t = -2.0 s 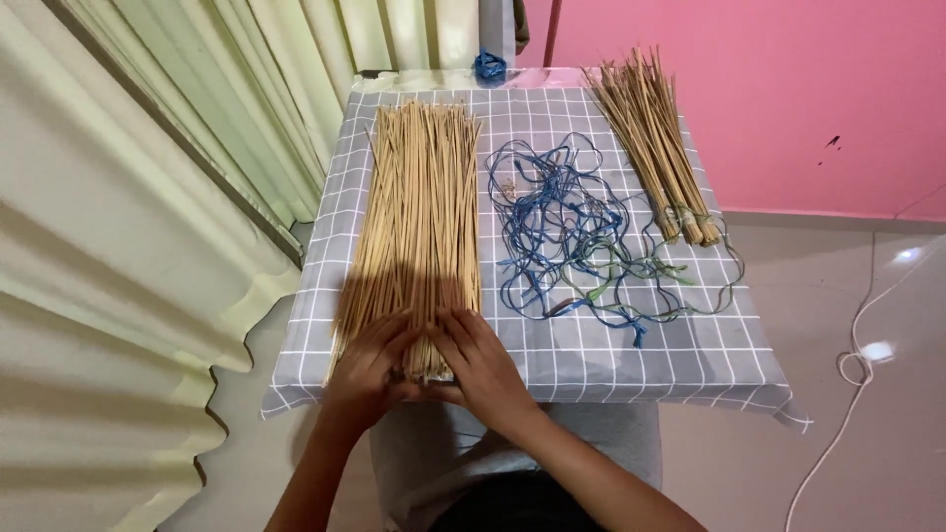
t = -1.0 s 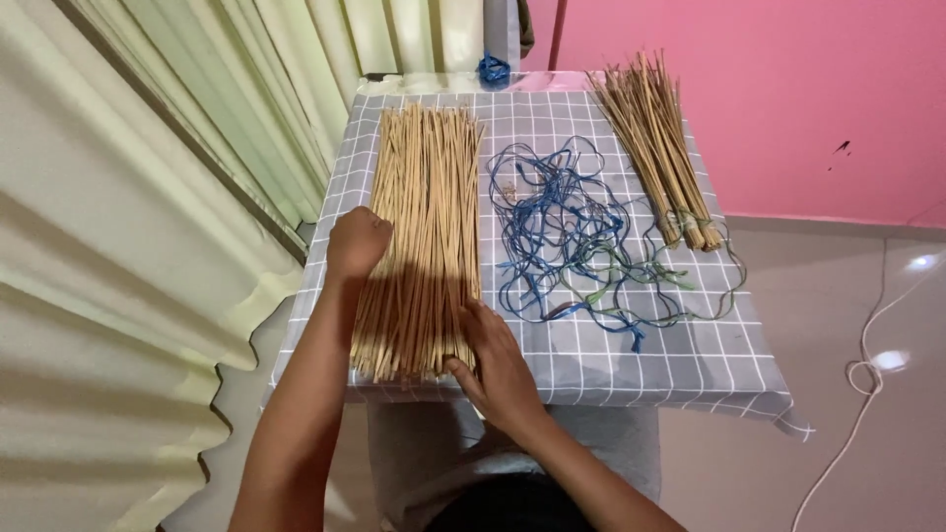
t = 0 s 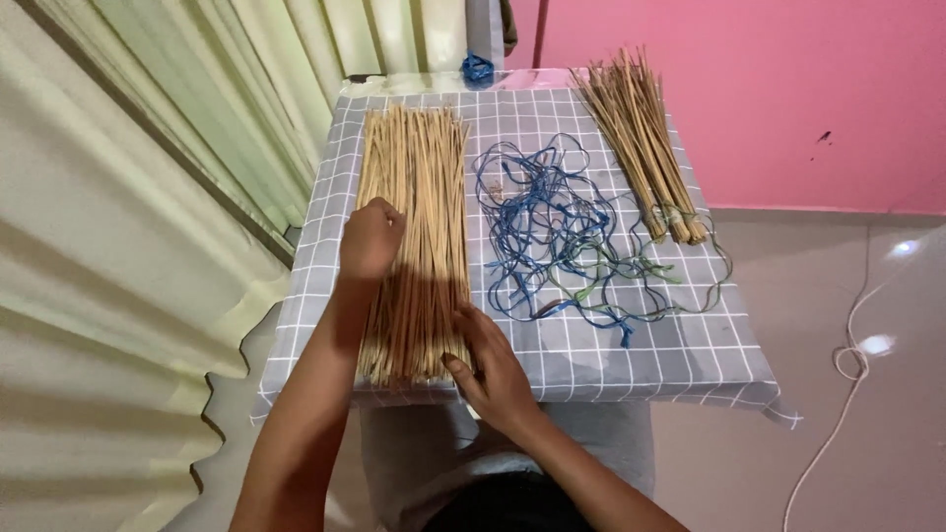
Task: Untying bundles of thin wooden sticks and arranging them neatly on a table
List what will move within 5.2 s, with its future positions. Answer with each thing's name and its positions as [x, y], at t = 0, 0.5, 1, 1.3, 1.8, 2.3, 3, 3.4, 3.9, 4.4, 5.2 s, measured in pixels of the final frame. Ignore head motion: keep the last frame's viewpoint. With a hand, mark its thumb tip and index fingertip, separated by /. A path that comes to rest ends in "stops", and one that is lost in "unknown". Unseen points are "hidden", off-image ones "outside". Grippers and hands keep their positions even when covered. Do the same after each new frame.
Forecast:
bundle of thin wooden sticks: [624, 157] [624, 157] [624, 157] [624, 157] [624, 157] [624, 157] [624, 157] [624, 157] [624, 157] [626, 150] [648, 100]
white binding string: [653, 214] [653, 214] [653, 214] [653, 214] [653, 214] [653, 214] [653, 214] [653, 214] [653, 214] [659, 222] [669, 236]
green string: [655, 273] [655, 273] [668, 273] [668, 267] [526, 210] [570, 238] [596, 265] [586, 259] [556, 258] [581, 269] [581, 269]
left hand: [401, 217]/[395, 222] [397, 216]/[394, 224] [452, 336]/[461, 341] [505, 425]/[510, 435] [539, 488]/[542, 493] [542, 492]/[545, 496] [546, 493]/[549, 500] [543, 495]/[546, 499] [543, 495]/[545, 501] [547, 494]/[546, 495] [552, 448]/[557, 448]
right hand: [449, 360]/[455, 315] [584, 281]/[585, 263] [714, 232]/[731, 209] [737, 237]/[733, 242] [555, 196]/[551, 194] [614, 171]/[610, 174] [651, 194]/[656, 208] [621, 200]/[622, 195] [538, 199]/[530, 197] [643, 202]/[654, 208] [672, 207]/[649, 225]

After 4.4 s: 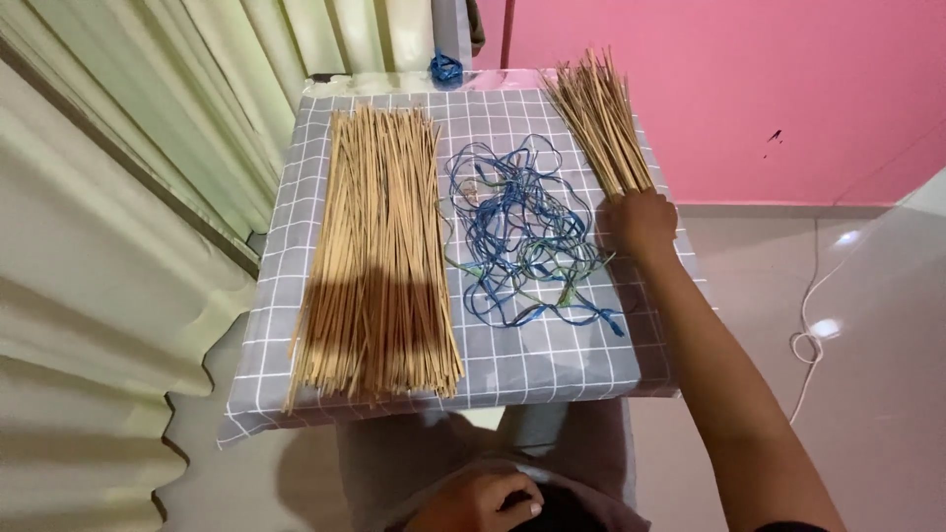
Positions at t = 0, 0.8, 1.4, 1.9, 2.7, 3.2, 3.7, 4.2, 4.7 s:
bundle of thin wooden sticks: [602, 155] [628, 109] [451, 174] [455, 194] [494, 186] [419, 195] [441, 194] [378, 222] [384, 230]
white binding string: [635, 225] [647, 240] [488, 343] [475, 350] [482, 361] [497, 349] [499, 357] [489, 342] [509, 344]
left hand: [537, 505]/[536, 506] [543, 460]/[547, 459] [485, 211]/[510, 232] [474, 207]/[492, 235] [483, 220]/[500, 247] [468, 234]/[489, 254] [485, 252]/[500, 275] [436, 252]/[469, 266] [427, 249]/[461, 265]
right hand: [617, 204]/[627, 210] [649, 212]/[627, 230] [522, 328]/[505, 331] [504, 369]/[484, 362] [502, 372]/[498, 366] [521, 328]/[504, 335] [503, 340]/[493, 340] [489, 370]/[483, 375] [544, 329]/[542, 335]

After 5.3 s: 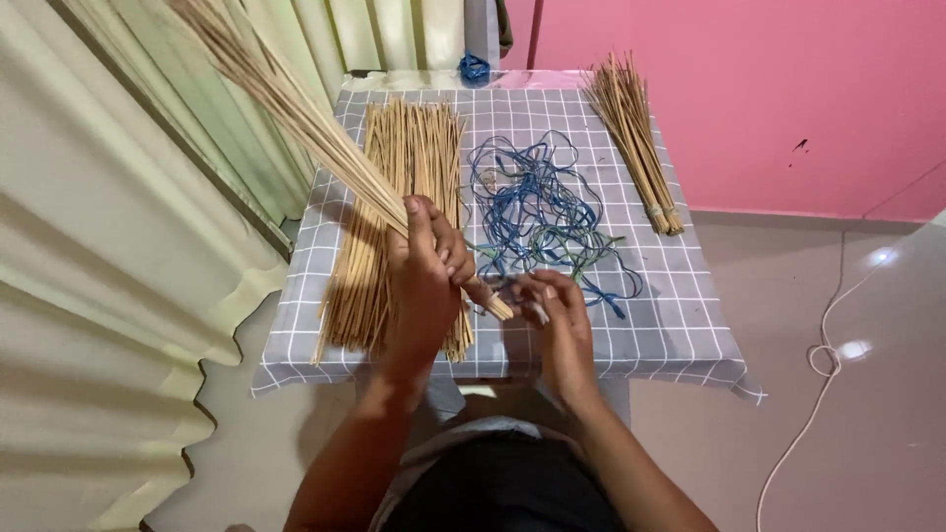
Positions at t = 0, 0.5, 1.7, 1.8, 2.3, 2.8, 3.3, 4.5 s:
bundle of thin wooden sticks: [350, 166] [343, 165] [311, 173] [312, 173] [336, 176] [268, 189] [380, 166] [287, 171]
white binding string: [498, 297] [488, 293] [511, 328] [504, 338] [502, 338] [583, 335] [525, 326] [541, 331]
left hand: [406, 204]/[438, 213] [412, 203]/[441, 212] [388, 209]/[417, 220] [386, 210]/[415, 220] [398, 212]/[427, 223] [364, 217]/[395, 225] [426, 222]/[454, 238] [365, 214]/[396, 217]
right hand: [542, 293]/[540, 277] [496, 336]/[497, 330] [587, 297]/[576, 304] [560, 313]/[551, 322] [521, 336]/[521, 357] [612, 305]/[606, 322] [503, 336]/[501, 349] [534, 336]/[528, 358]

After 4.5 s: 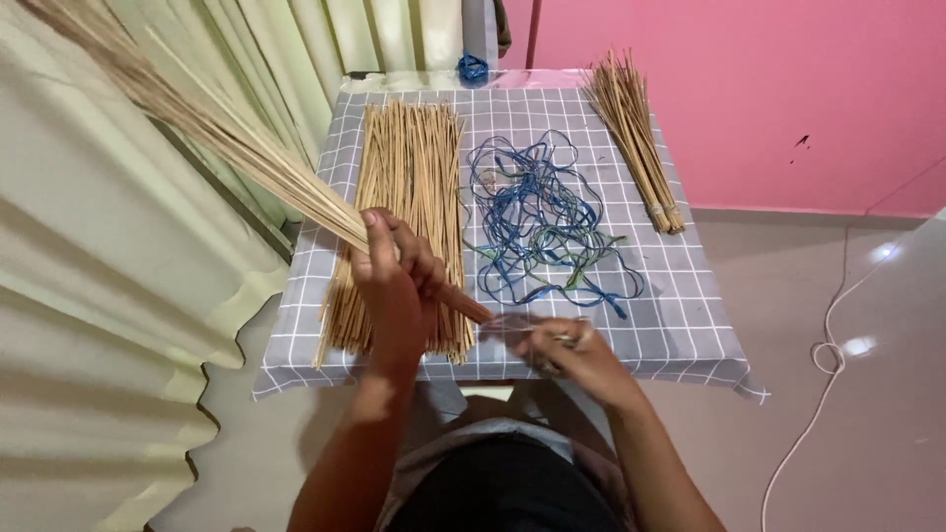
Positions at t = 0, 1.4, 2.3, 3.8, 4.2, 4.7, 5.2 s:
bundle of thin wooden sticks: [284, 173] [317, 170] [377, 178] [401, 211] [401, 210] hidden hidden
white binding string: [541, 331] [556, 306] [613, 188] [651, 215] stops
left hand: [362, 216]/[394, 218] [382, 198]/[411, 199] [392, 239]/[394, 253] [422, 246]/[388, 248] [428, 241]/[384, 244] [370, 222]/[345, 226] [379, 251]/[360, 235]
right hand: [534, 336]/[528, 358] [591, 275]/[570, 280] [599, 192]/[608, 191] [580, 267]/[583, 268] [578, 269]/[581, 271] [546, 287]/[549, 289] [416, 308]/[415, 269]

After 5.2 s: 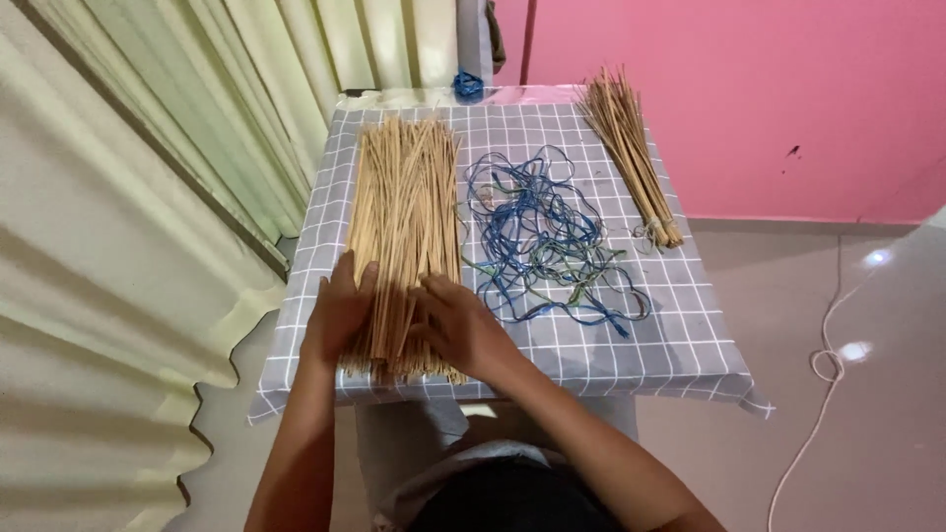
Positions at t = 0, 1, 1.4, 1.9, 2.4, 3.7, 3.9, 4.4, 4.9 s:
bundle of thin wooden sticks: [628, 164] [637, 155] [635, 144] [653, 141] [690, 122] [709, 130] [726, 132] [776, 143] [557, 151]
white binding string: [656, 226] hidden hidden hidden [684, 244] [676, 248] [683, 237] [632, 266] [575, 298]
left hand: [375, 269]/[355, 253] [357, 262]/[358, 255] [355, 265]/[359, 256] [374, 245]/[378, 232] [585, 279]/[584, 244] [635, 312]/[637, 276] [640, 300]/[632, 302] [583, 250]/[569, 205] [560, 175]/[597, 177]
right hand: [412, 328]/[411, 288] [638, 203]/[657, 209] [639, 201]/[665, 195] [688, 220]/[697, 216] [699, 205]/[689, 202] [699, 221]/[692, 214] [717, 206]/[706, 198] [761, 231]/[755, 220] [591, 271]/[566, 263]

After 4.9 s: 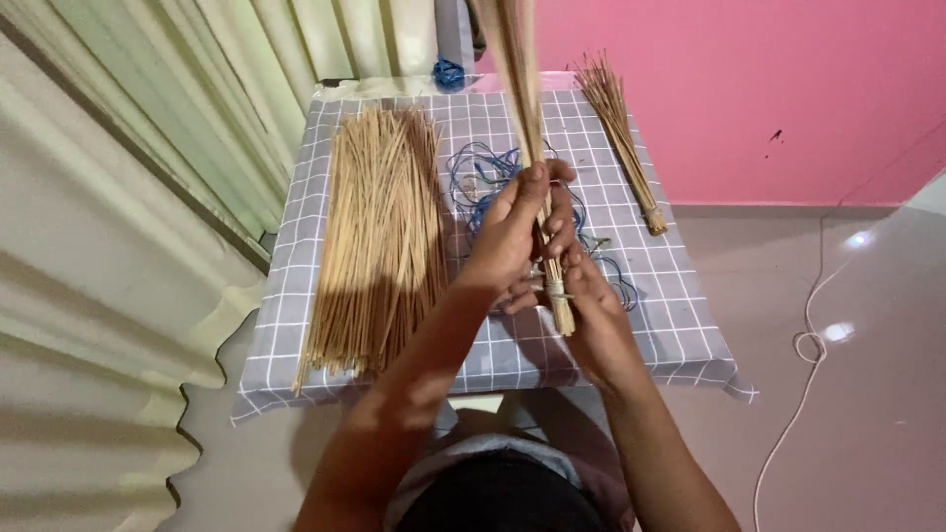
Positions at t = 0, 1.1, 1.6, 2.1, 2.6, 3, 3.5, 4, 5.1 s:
bundle of thin wooden sticks: [529, 140] [491, 140] [484, 142] [451, 154] [375, 160] [231, 161] [295, 161] [246, 151] [265, 178]
white binding string: [556, 290] [485, 300] [477, 298] [493, 317] [481, 327] [496, 320] [482, 294] [539, 349] [834, 297]
left hand: [537, 165]/[576, 166] [496, 176]/[512, 190] [487, 176]/[503, 191] [463, 185]/[483, 202] [393, 183]/[420, 188] [279, 175]/[307, 184] [330, 189]/[363, 193] [281, 170]/[309, 183] [283, 211]/[296, 228]
right hand: [570, 262]/[546, 255] [498, 315]/[493, 309] [493, 319]/[494, 306] [521, 291]/[483, 292] [498, 353]/[492, 357] [623, 386]/[616, 383] [583, 290]/[575, 294] [573, 366]/[577, 395] [907, 241]/[934, 269]

